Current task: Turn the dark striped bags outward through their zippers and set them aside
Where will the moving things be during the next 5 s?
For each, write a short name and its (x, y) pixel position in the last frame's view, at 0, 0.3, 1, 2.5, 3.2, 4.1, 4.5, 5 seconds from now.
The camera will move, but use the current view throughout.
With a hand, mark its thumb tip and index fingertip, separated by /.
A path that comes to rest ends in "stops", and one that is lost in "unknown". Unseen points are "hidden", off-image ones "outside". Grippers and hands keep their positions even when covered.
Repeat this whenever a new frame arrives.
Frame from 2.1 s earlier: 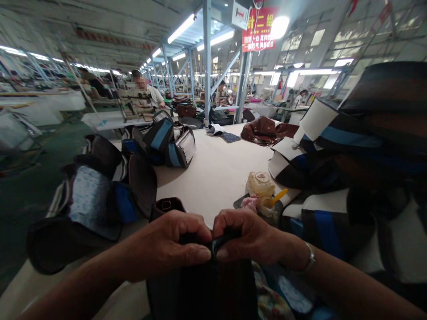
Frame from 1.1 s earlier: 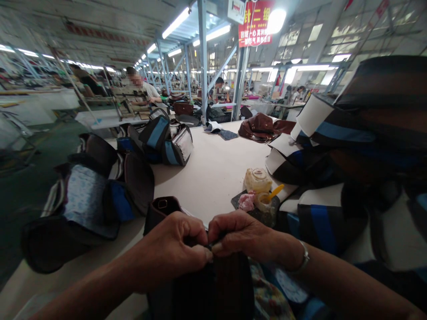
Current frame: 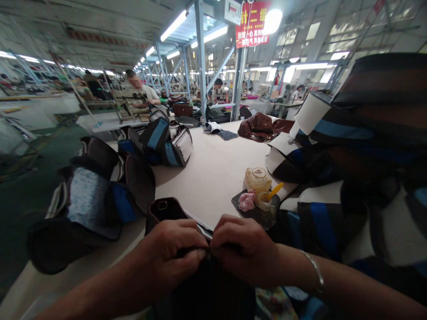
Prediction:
dark bag with brown stripe: (200, 276) (193, 276) (210, 269) (176, 279) (178, 279) (183, 274) (181, 273) (172, 274)
left hand: (200, 254)/(203, 271) (210, 247)/(189, 273) (201, 236)/(195, 251) (189, 244)/(182, 256) (186, 249)/(186, 256) (187, 246)/(185, 261) (186, 244)/(183, 259) (183, 225)/(159, 252)
right hand: (221, 254)/(215, 254) (217, 272)/(217, 276) (220, 247)/(225, 249) (190, 300)/(193, 226) (194, 260)/(190, 232) (192, 246)/(191, 231) (194, 236)/(192, 234) (193, 244)/(189, 247)

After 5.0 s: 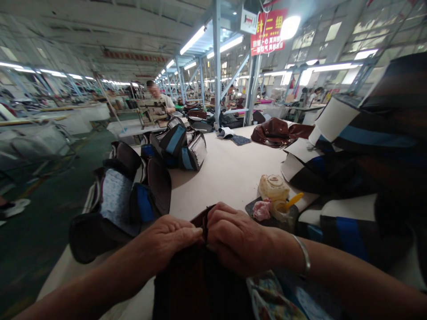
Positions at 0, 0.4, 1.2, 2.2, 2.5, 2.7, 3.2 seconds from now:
dark bag with brown stripe: (199, 277) (205, 286) (204, 287) (198, 283) (195, 284) (201, 280) (203, 280)
left hand: (208, 230)/(185, 254) (210, 255)/(182, 272) (210, 259)/(183, 282) (181, 262)/(177, 264) (200, 255)/(197, 271) (199, 255)/(200, 268) (201, 259)/(198, 273)
right hand: (217, 250)/(214, 253) (222, 267)/(214, 271) (215, 255)/(227, 257) (210, 233)/(199, 233) (211, 249)/(207, 238) (216, 249)/(205, 247) (212, 251)/(208, 255)

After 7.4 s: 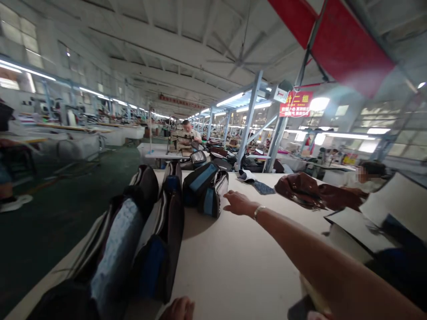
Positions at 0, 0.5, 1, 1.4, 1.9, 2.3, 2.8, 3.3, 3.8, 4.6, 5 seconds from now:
dark bag with light blue stripe: (215, 196) (215, 194) (245, 315) outside hidden hidden hidden hidden hidden hidden hidden
right hand: (224, 207)/(226, 199) (213, 204)/(214, 201) outside unknown

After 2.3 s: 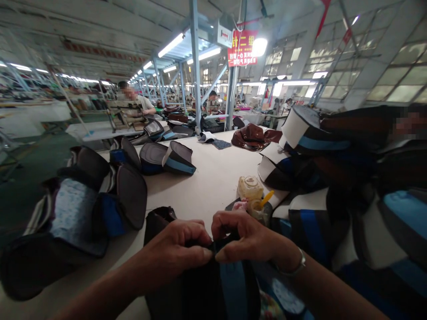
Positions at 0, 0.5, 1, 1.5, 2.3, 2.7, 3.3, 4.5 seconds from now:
dark bag with light blue stripe: (207, 277) (207, 253) (203, 255) (199, 275) (197, 278) (197, 289) (212, 280) (167, 300)
left hand: (210, 256)/(205, 260) (206, 249)/(198, 256) (207, 253)/(198, 257) (195, 252)/(198, 262) (184, 255)/(189, 264) (210, 266)/(196, 288) (195, 267)/(193, 288) (176, 270)/(163, 283)
right hand: (218, 267)/(219, 243) (216, 251)/(214, 242) (213, 248)/(211, 243) (211, 255)/(208, 241) (216, 255)/(207, 260) (223, 278)/(216, 279) (230, 291)/(207, 246) (177, 268)/(179, 261)

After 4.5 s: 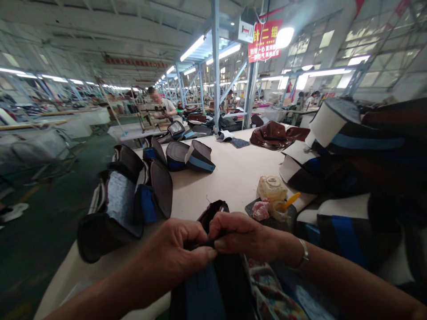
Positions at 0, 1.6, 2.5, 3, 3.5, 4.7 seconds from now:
dark bag with light blue stripe: (212, 276) (215, 269) (215, 268) (217, 265) (220, 264) (212, 260)
right hand: (217, 252)/(217, 246) (222, 251)/(221, 239) (224, 250)/(221, 242) (227, 244)/(222, 239) (230, 245)/(223, 240) (228, 249)/(223, 254)

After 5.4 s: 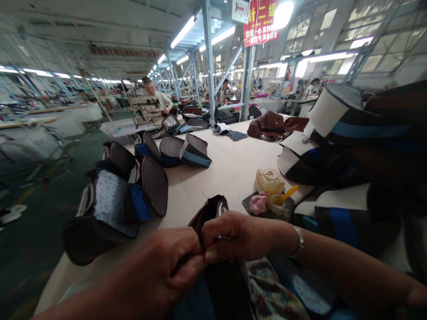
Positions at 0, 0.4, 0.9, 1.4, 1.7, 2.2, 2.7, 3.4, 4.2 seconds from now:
dark bag with light blue stripe: (212, 271) (208, 263) (211, 268) (210, 266) (213, 266) (207, 255) (208, 261) (203, 269) (213, 264)
left hand: (203, 257)/(192, 269) (195, 237)/(182, 260) (194, 263)/(189, 267) (194, 244)/(192, 261) (200, 254)/(184, 268) (176, 249)/(170, 267) unknown
right hand: (211, 267)/(219, 259) (217, 252)/(225, 245) (201, 269)/(219, 259) (204, 266)/(226, 254) (201, 270)/(227, 257) (222, 221)/(215, 232) (220, 256)/(208, 247) (217, 275)/(230, 259) (221, 257)/(227, 251)

